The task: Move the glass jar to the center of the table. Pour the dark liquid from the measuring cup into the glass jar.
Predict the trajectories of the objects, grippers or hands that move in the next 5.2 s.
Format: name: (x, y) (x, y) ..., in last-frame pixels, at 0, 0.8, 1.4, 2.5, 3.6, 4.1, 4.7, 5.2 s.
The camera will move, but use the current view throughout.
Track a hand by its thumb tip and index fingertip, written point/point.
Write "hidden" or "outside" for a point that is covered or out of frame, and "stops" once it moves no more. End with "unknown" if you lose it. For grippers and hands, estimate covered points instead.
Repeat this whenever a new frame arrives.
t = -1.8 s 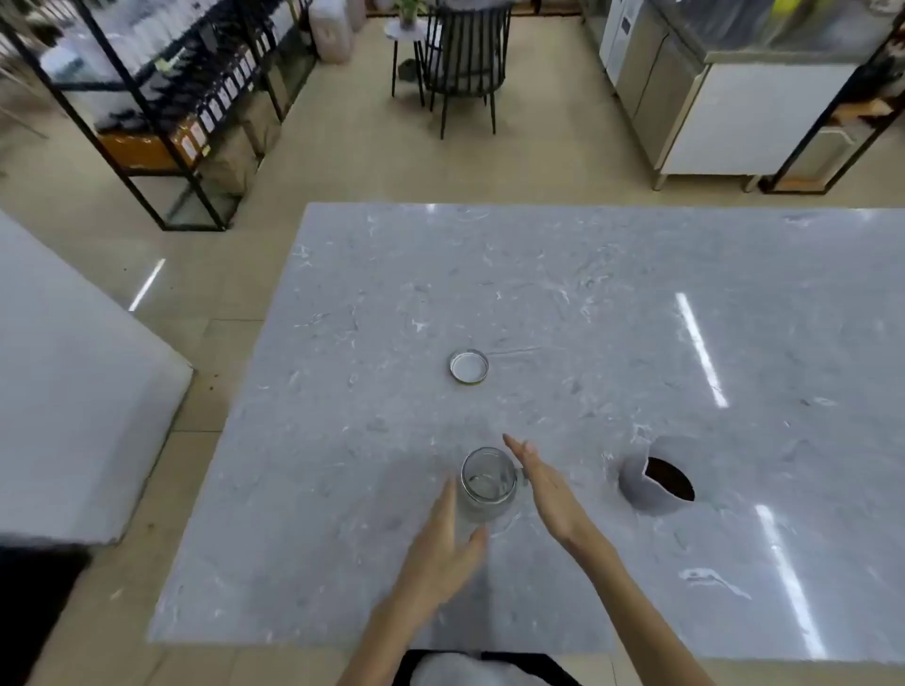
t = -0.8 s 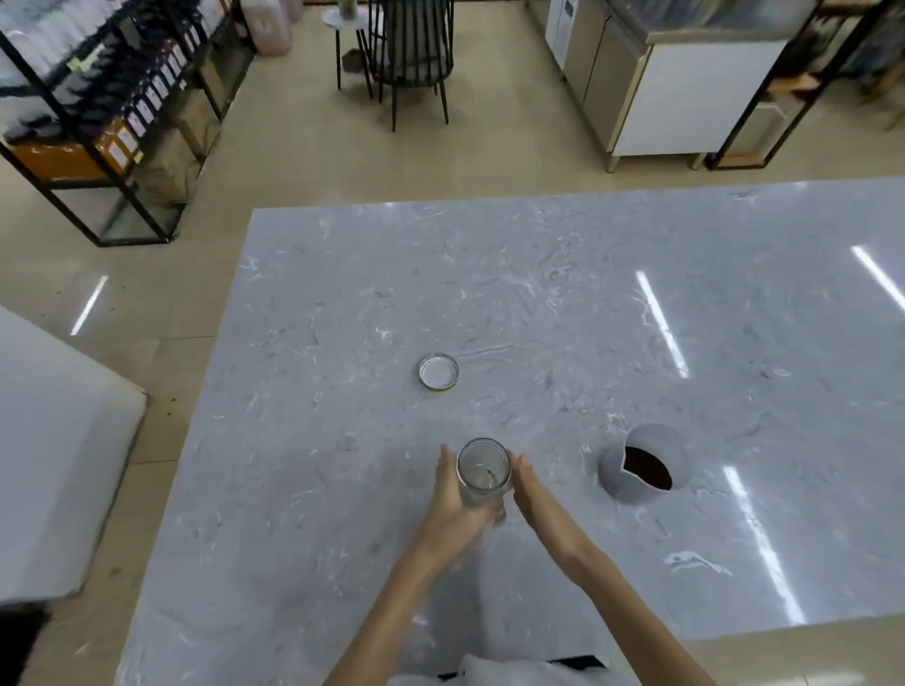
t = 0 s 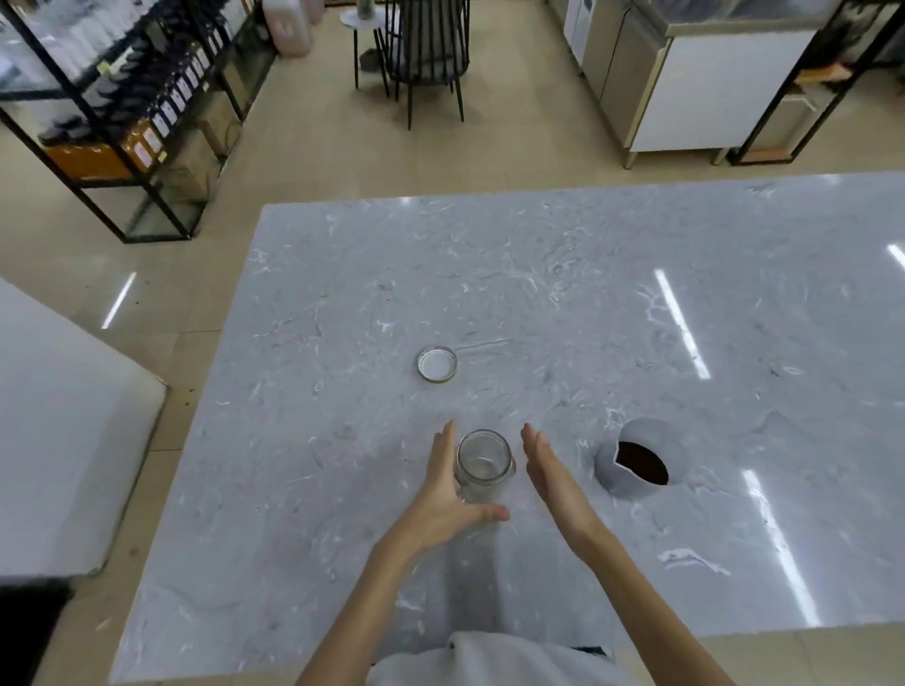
clear glass jar: (484, 463) (495, 464) (552, 456) (558, 453) (563, 448) (557, 447) (571, 437) (565, 442)
translucent plastic measuring cup: (639, 460) (639, 460) (639, 460) (639, 460) (634, 464) (631, 472) (644, 480) (635, 477)
left hand: (519, 512)/(448, 422) (517, 504)/(491, 435) (573, 492)/(537, 425) (582, 485)/(543, 422) (598, 479)/(553, 419) (587, 478)/(547, 419) (604, 467)/(562, 408) (600, 475)/(553, 416)
right hand: (537, 439)/(524, 426) (571, 452)/(572, 405) (656, 464)/(666, 394) (679, 430)/(677, 398) (637, 492)/(643, 423) (616, 510)/(648, 440) (625, 516)/(666, 440) (624, 506)/(652, 447)

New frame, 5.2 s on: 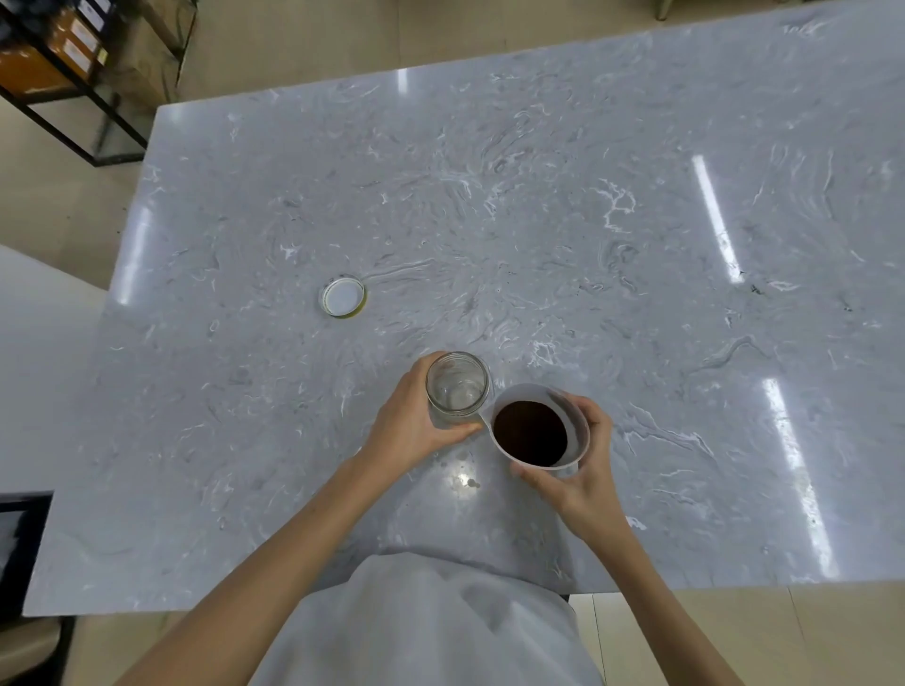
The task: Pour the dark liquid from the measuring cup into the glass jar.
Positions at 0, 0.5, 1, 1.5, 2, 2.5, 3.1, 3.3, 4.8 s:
clear glass jar: (458, 389) (457, 385) (458, 384) (451, 283) (363, 61) outside outside outside outside
translucent plastic measuring cup: (536, 429) (571, 405) (653, 355) (621, 220) outside hidden hidden hidden hidden
left hand: (491, 427)/(453, 357) (483, 422)/(453, 352) (478, 428)/(456, 353) (481, 332)/(460, 229) (429, 99)/outside outside unknown
right hand: (512, 464)/(561, 394) (541, 432)/(596, 375) (611, 392)/(689, 304) (610, 260)/(662, 110) unknown

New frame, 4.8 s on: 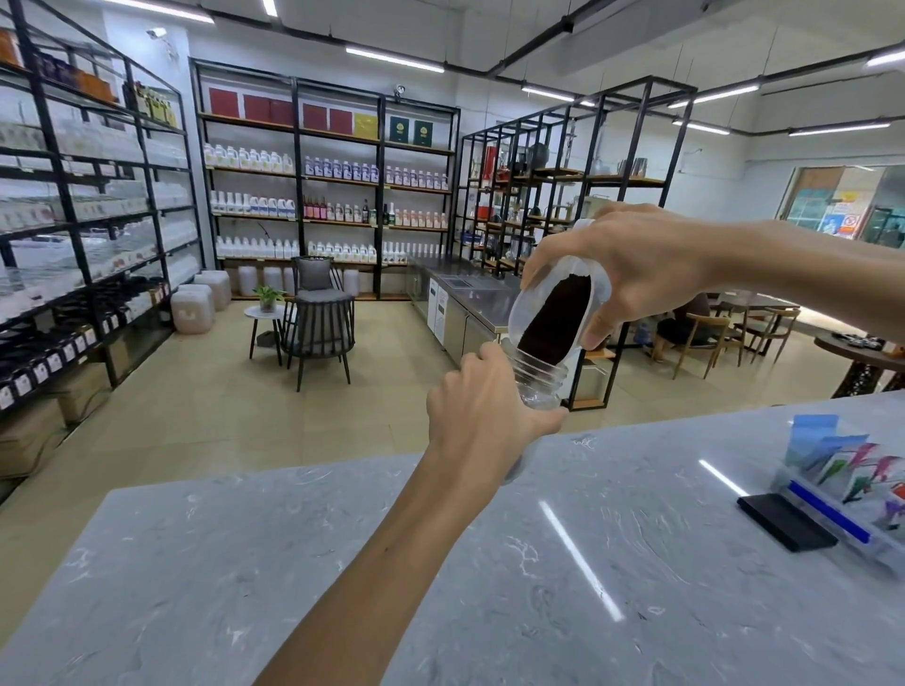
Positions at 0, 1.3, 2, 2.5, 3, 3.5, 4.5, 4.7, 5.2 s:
translucent plastic measuring cup: (561, 310) (556, 312) (549, 310) (544, 308) (544, 305) (545, 305) (535, 303) stops
left hand: (565, 400)/(494, 367) (563, 399)/(493, 369) (555, 403)/(484, 374) (552, 401)/(480, 373) (551, 400)/(480, 370) (553, 401)/(482, 370) (548, 400)/(477, 370) (546, 399)/(475, 369) (546, 395)/(474, 361)
right hand: (575, 343)/(518, 275) (571, 348)/(512, 279) (565, 359)/(500, 286) (564, 357)/(499, 287) (563, 355)/(494, 286) (566, 358)/(496, 289) (564, 359)/(488, 290) (565, 358)/(486, 291) (559, 348)/(485, 293)

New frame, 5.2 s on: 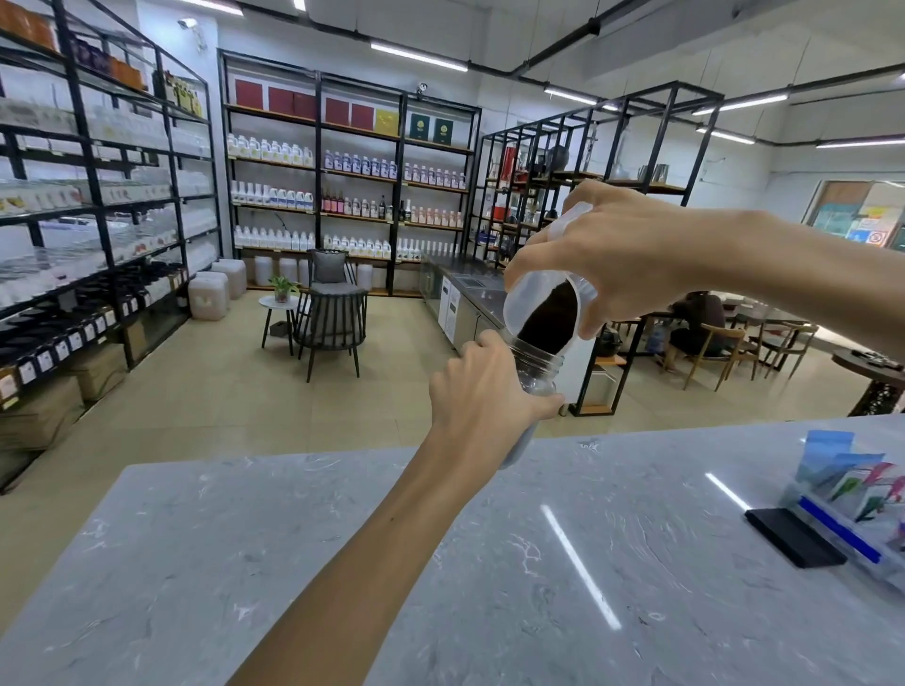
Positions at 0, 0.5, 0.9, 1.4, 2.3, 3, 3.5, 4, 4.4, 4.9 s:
clear glass jar: (526, 396) (528, 390) (528, 390) (531, 394) (526, 379) (527, 394) (524, 397) (514, 402) (498, 421) (434, 506)
translucent plastic measuring cup: (550, 294) (552, 291) (552, 290) (548, 294) (566, 285) (561, 304) (565, 291) (555, 307) (549, 321) (506, 427)
left hand: (561, 390)/(492, 354) (562, 382)/(492, 347) (563, 382)/(493, 347) (563, 386)/(494, 352) (558, 377)/(494, 335) (564, 389)/(495, 351) (564, 388)/(497, 351) (553, 394)/(487, 357) (536, 413)/(477, 378) (474, 509)/(428, 454)
right hand: (577, 344)/(507, 286) (584, 344)/(523, 295) (589, 345)/(506, 274) (586, 346)/(502, 279) (599, 348)/(521, 280) (592, 353)/(518, 290) (594, 336)/(520, 286) (581, 357)/(514, 286) (568, 379)/(511, 288) (507, 489)/(505, 373)

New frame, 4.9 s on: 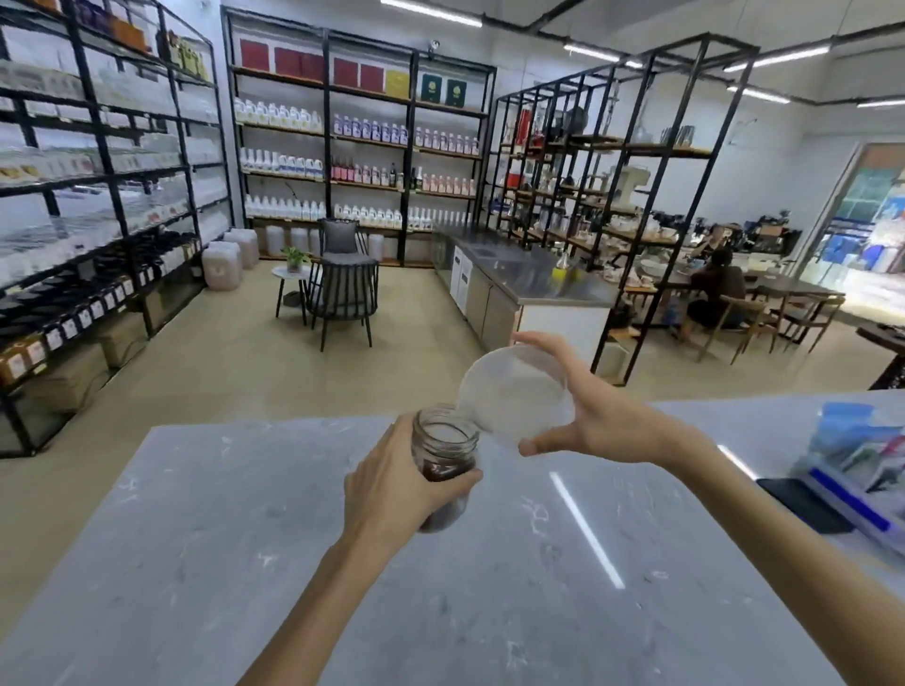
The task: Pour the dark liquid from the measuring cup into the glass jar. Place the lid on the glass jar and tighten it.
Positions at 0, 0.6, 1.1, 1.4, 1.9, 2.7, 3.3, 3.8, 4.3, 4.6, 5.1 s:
clear glass jar: (444, 467) (350, 663) outside outside outside outside outside outside outside outside outside
translucent plastic measuring cup: (516, 392) (453, 619) (439, 661) (438, 665) (436, 673) (433, 685) outside stops
gold metal jar lid with white underside: hidden (320, 606) (320, 606) (320, 606) (320, 606) (320, 606) (320, 606) (308, 612) (344, 579) (348, 650) outside
left hand: (483, 470)/(438, 418) outside/(350, 627) outside/(330, 670) outside/(326, 674) outside outside/(326, 678) outside/(326, 681) outside/(323, 681) outside/(323, 680) outside/(323, 679) outside/(321, 685)
right hand: (516, 451)/(515, 339) (452, 662)/(471, 596) outside/(461, 635) outside/(466, 627) outside/(455, 637) outside/(455, 628) (404, 592)/(399, 566) (306, 642)/(299, 585) (343, 574)/(352, 585) outside/(369, 658) outside/(326, 649)

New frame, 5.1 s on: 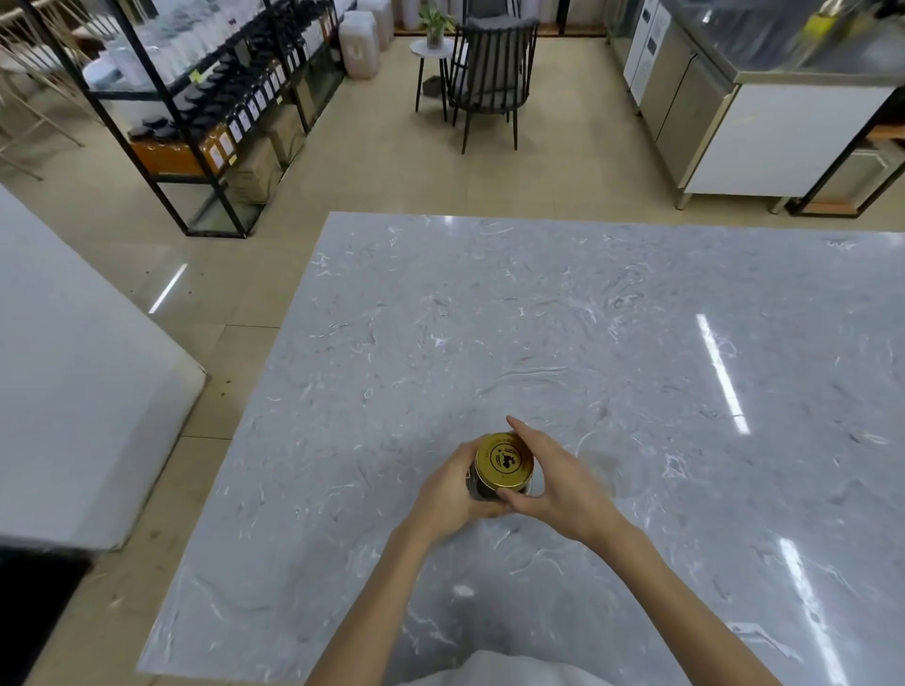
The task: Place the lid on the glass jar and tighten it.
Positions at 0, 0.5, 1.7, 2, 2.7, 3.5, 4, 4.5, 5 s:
clear glass jar: (496, 471) (496, 473) (495, 474) (496, 474) (499, 471) (497, 475) (490, 473) (484, 487) (487, 493)
left hand: (523, 507)/(500, 442) (523, 509)/(506, 441) (512, 515)/(512, 451) (507, 517)/(509, 449) (505, 515)/(507, 453) (506, 513)/(507, 448) (513, 511)/(516, 463) (510, 508)/(504, 484) (511, 525)/(513, 492)
right hand: (496, 493)/(508, 418) (498, 492)/(505, 421) (505, 497)/(475, 449) (509, 499)/(474, 458) (514, 492)/(476, 442) (508, 494)/(471, 450) (469, 476)/(468, 447) (479, 449)/(474, 440) (483, 454)/(481, 450)

